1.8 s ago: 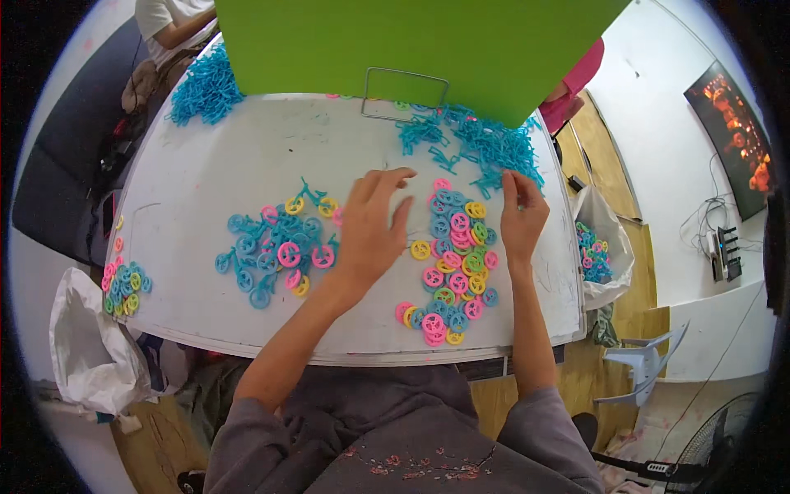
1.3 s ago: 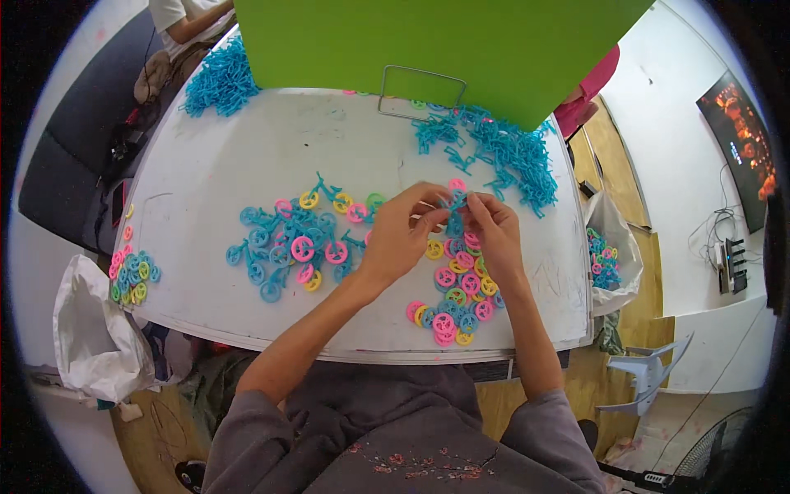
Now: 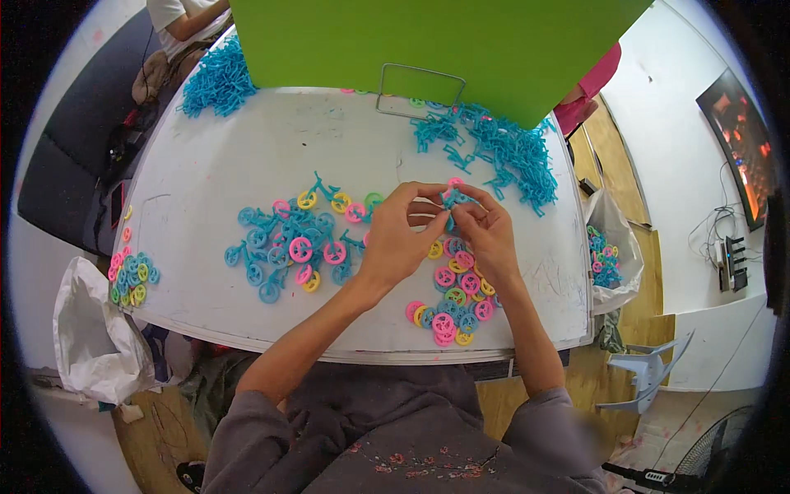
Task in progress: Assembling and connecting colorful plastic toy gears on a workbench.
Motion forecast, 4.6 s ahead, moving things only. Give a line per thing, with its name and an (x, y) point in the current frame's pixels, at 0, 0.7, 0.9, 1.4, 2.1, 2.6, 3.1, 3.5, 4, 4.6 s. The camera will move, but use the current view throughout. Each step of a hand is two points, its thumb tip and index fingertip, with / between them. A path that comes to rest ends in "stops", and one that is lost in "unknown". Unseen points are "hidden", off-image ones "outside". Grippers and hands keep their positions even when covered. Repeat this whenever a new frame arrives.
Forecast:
yellow plastic wheel: (434, 249) (434, 249) (434, 246) (432, 239) (417, 232) (417, 233) (417, 225) (413, 224) (412, 219) (402, 230)
teal plastic fork piece: (454, 199) (464, 213) (488, 207) (491, 215) (453, 236) (445, 232) (433, 230) (429, 229) (428, 223) (419, 235)
left hand: (447, 213)/(443, 192) (445, 209)/(455, 189) (436, 239)/(436, 224) (431, 243)/(422, 230) (415, 227)/(412, 221) (408, 232)/(402, 227) (406, 220)/(410, 212) (402, 218)/(406, 212) (402, 217)/(403, 213) (395, 214)/(399, 217)
right hand: (454, 209)/(455, 186) (450, 223)/(453, 203) (465, 218)/(471, 195) (474, 217)/(475, 211) (436, 242)/(440, 232) (430, 235)/(431, 228) (428, 238)/(430, 230) (429, 232)/(427, 232) (427, 229)/(430, 226) (435, 241)/(433, 216)

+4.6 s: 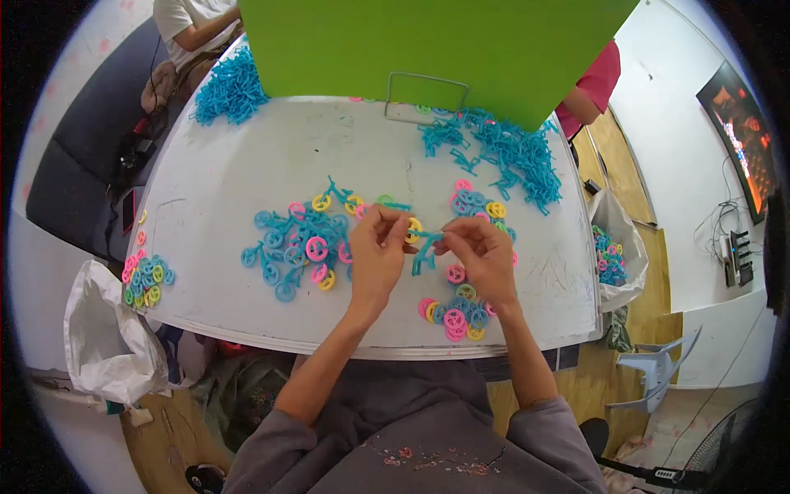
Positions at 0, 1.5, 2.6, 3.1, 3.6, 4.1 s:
teal plastic fork piece: (423, 257) (510, 227) (469, 254) (467, 251) (471, 242) (472, 241)
left hand: (405, 215)/(409, 219) (463, 261)/(475, 243) (436, 241)/(438, 235) (435, 242)/(437, 239) (437, 241)/(449, 233) (438, 242)/(448, 235)
right hand: (443, 241)/(441, 217) (506, 231)/(500, 225) (467, 263)/(467, 253) (459, 256)/(464, 252) (467, 245)/(463, 243) (470, 243)/(467, 243)

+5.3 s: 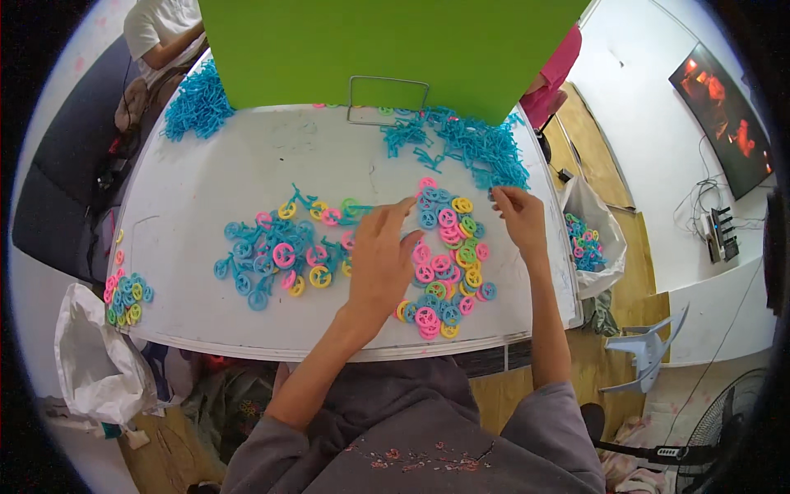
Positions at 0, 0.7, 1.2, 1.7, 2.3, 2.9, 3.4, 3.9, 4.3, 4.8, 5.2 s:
teal plastic fork piece: (494, 193) (458, 232) (449, 249) (443, 253) (437, 250) (438, 249) (441, 243) (478, 247) (486, 253) (477, 261) (460, 259)
blue plastic wheel: hidden (409, 242) (414, 242) (409, 249) (414, 250) (418, 252) (418, 247) (414, 268) (411, 283) (407, 300) (404, 280)
left hand: (416, 238)/(417, 211) (389, 236)/(396, 215) (407, 244)/(402, 238) (401, 246)/(400, 241) (399, 249)/(402, 243) (393, 249)/(406, 244) (409, 247)/(411, 242) (404, 303)/(403, 287) (410, 306)/(407, 298) (411, 301)/(409, 288) (403, 280)/(397, 270)
right hand: (498, 191)/(497, 191) (455, 239)/(456, 233) (441, 254)/(443, 246) (438, 260)/(438, 252) (430, 257)/(431, 253) (431, 248)/(424, 255) (433, 250)/(436, 245) (472, 244)/(462, 233) (467, 242)/(455, 243) (457, 249)/(452, 245) (445, 258)/(440, 250)

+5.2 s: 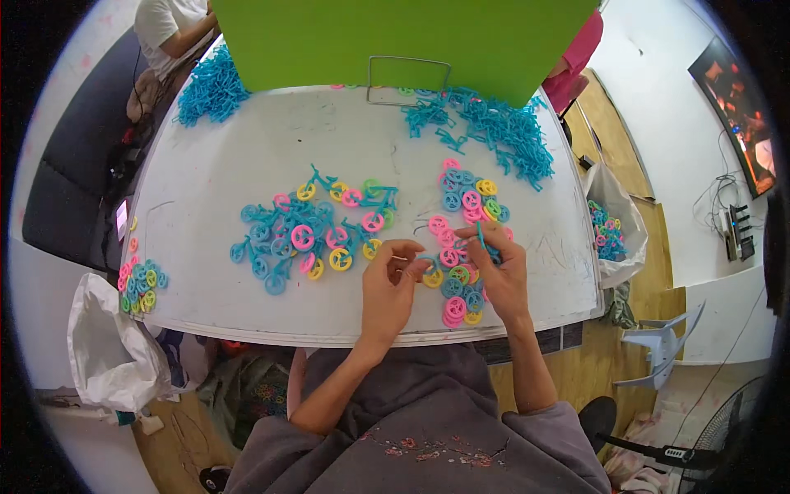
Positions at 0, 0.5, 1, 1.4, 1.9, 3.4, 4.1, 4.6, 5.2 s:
teal plastic fork piece: (485, 243) (453, 249) (457, 249) (442, 254) (441, 253) (428, 258) (433, 254) (387, 246) hidden
blue plastic wheel: (427, 264) (419, 250) (428, 250) (427, 250) (427, 247) (418, 267) (425, 263) (384, 267) hidden
left hand: (426, 264)/(420, 254) (420, 247)/(413, 244) (420, 248)/(417, 243) (423, 238)/(428, 229) (418, 238)/(426, 234) (414, 268)/(413, 246) (418, 259)/(428, 242) (360, 230)/(365, 216) (396, 235)/(397, 206)
right hand: (470, 242)/(464, 234) (443, 252)/(442, 246) (443, 256)/(445, 245) (439, 260)/(441, 245) (435, 257)/(437, 245) (438, 267)/(435, 260) (446, 262)/(441, 254) (459, 246)/(461, 226) (446, 270)/(450, 257)

